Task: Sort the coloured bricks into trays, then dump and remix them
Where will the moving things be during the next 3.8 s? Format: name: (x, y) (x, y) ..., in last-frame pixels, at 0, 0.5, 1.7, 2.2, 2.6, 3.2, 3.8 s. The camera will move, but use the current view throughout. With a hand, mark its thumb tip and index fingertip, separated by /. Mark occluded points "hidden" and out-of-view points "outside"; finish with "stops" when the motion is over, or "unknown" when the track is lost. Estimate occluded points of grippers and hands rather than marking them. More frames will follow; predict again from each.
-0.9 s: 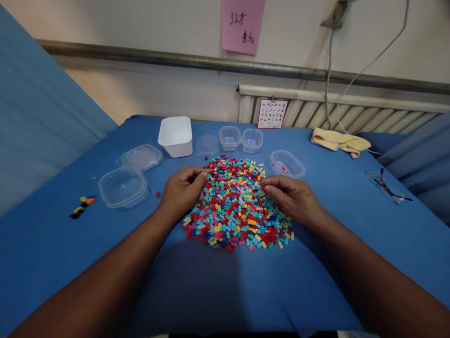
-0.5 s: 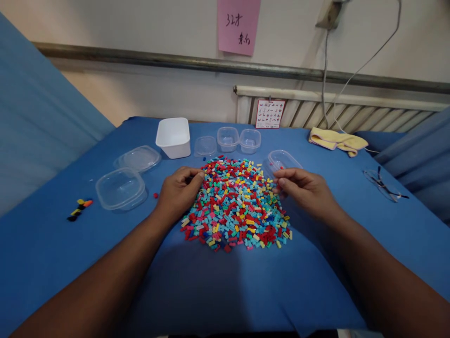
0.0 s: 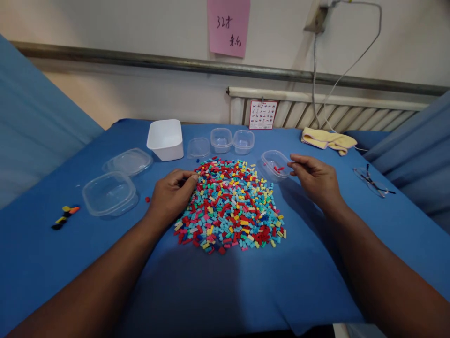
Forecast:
small red brick: hidden hidden hidden hidden (271, 208) (292, 164) (280, 173)
left hand: (197, 177)/(199, 179) (196, 177)/(198, 179) (189, 174)/(190, 176) stops
right hand: (292, 164)/(290, 158) (277, 206)/(274, 210) (276, 210)/(271, 214) (281, 210)/(275, 211) (276, 209)/(272, 214) (294, 165)/(291, 163) (285, 231)/(283, 235)

